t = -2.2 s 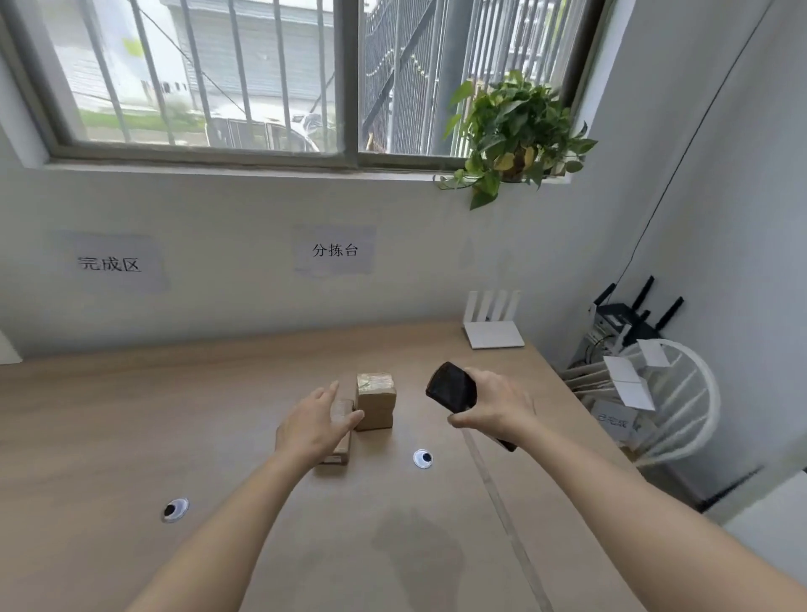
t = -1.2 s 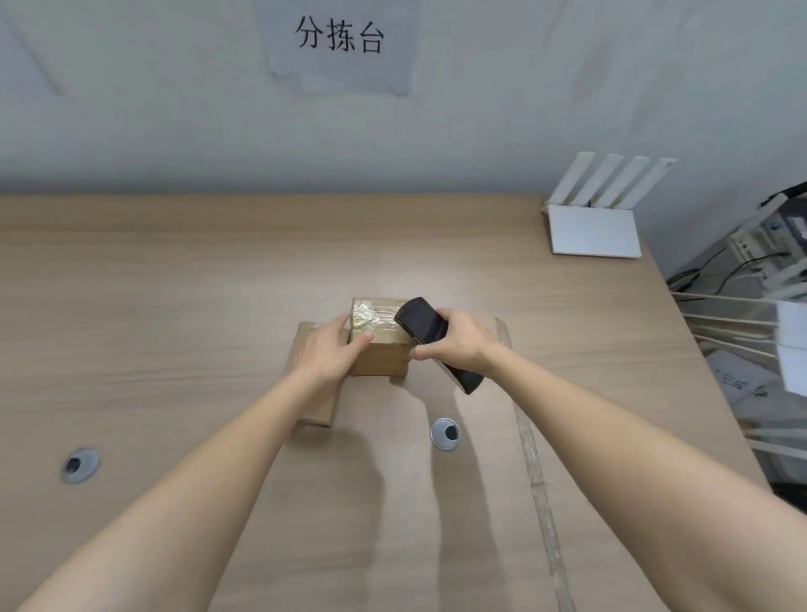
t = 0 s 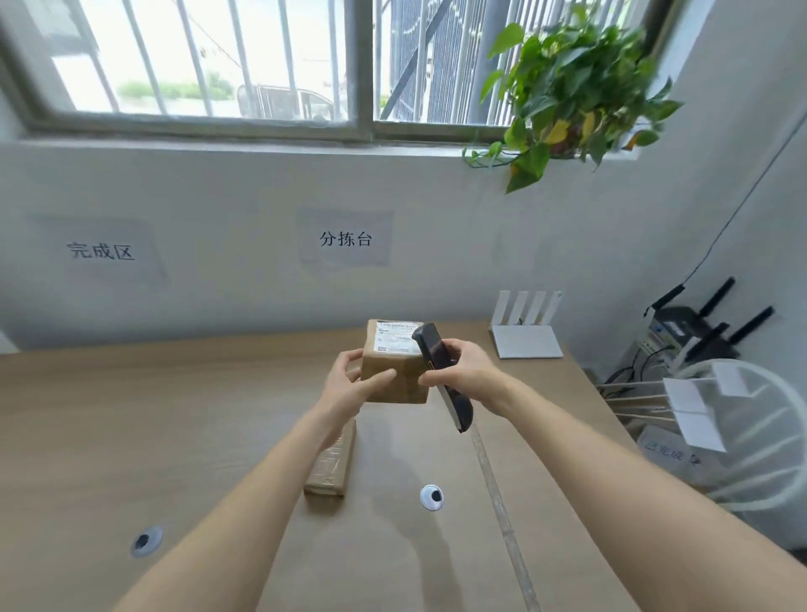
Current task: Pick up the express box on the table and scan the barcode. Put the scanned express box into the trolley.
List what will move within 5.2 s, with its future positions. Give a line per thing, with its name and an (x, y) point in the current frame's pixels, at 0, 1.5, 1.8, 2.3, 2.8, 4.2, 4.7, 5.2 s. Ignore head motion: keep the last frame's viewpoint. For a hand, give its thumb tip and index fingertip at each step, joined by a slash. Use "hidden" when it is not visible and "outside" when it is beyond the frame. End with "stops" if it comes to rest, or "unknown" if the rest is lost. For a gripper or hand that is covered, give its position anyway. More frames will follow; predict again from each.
black handheld barcode scanner: (443, 376) (521, 527) (548, 603) hidden hidden hidden hidden hidden
squat cardboard box with label: (395, 361) (319, 541) outside hidden hidden hidden hidden hidden
left hand: (395, 377)/(374, 356) outside/(222, 537) outside unknown
right hand: (422, 387)/(428, 362) outside/(488, 481) outside/(509, 552) unknown

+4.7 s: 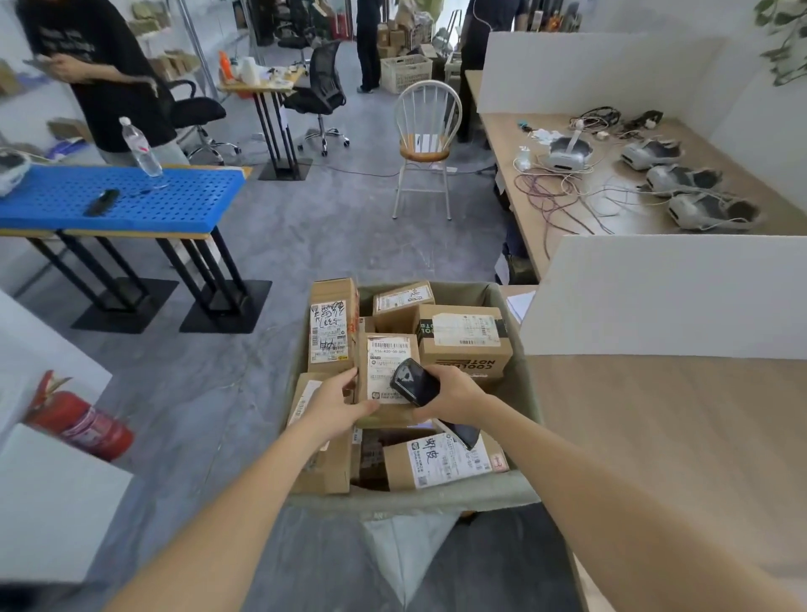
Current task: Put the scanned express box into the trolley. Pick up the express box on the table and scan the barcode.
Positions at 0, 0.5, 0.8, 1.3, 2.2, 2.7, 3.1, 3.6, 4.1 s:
black handheld barcode scanner: (429, 396) (433, 397) (450, 386) (590, 431) hidden hidden hidden hidden hidden
squat cardboard box with label: (387, 376) (391, 377) (391, 380) (369, 446) hidden hidden hidden hidden hidden
left hand: (381, 403)/(359, 365) (383, 402)/(360, 367) (382, 384)/(362, 348) (457, 383)/(440, 317) unknown
right hand: (409, 418)/(414, 382) (418, 418)/(422, 384) (429, 409)/(439, 367) (555, 456)/(583, 397) unknown

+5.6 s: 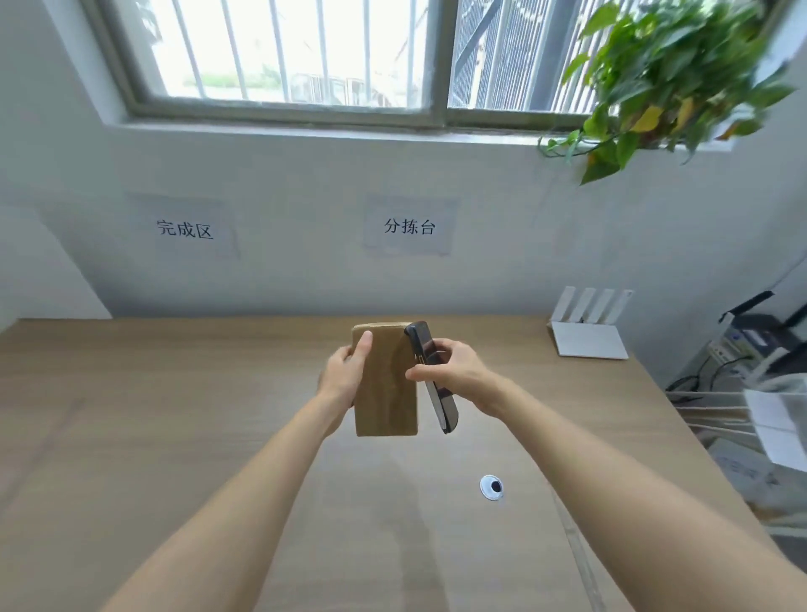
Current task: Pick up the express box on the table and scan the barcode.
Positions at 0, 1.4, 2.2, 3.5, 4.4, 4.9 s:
black handheld barcode scanner: (431, 376) outside outside outside hidden hidden
narrow cardboard box with label: (385, 379) outside outside outside hidden hidden
left hand: (368, 329)/(369, 353) outside outside unknown
right hand: (409, 378)/(417, 364) outside unknown

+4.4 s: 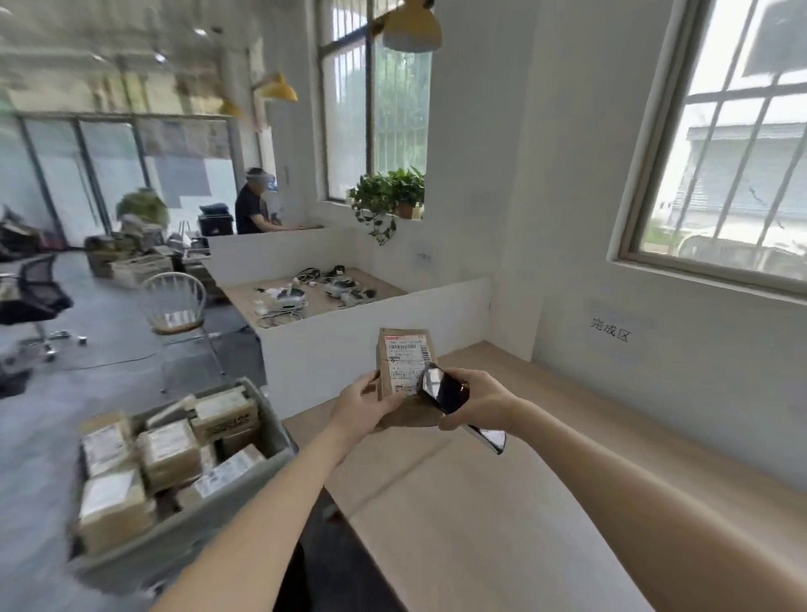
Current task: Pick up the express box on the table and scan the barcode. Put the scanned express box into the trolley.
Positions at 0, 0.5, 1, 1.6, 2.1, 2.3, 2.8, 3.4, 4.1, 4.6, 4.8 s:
black handheld barcode scanner: (458, 404) (266, 394) (249, 428) (252, 441) (252, 433) (254, 426) (281, 392) (426, 359) outside outside outside
narrow cardboard box with label: (407, 375) (219, 379) (212, 421) (220, 438) (219, 433) (217, 430) (199, 437) (199, 437) hidden hidden hidden
left hand: (406, 393)/(388, 374) (221, 412)/(212, 389) (213, 445)/(202, 428) (226, 456)/(208, 445) (218, 449)/(198, 443) (211, 445)/(189, 438) (208, 409)/(194, 385) (340, 360)/(330, 328) (769, 453)/(723, 392) outside outside
right hand: (443, 430)/(440, 394) (249, 418)/(251, 392) (238, 445)/(236, 425) (246, 455)/(241, 437) (246, 446)/(241, 427) (248, 440)/(244, 420) (272, 408)/(277, 385) (411, 378)/(422, 346) outside outside outside

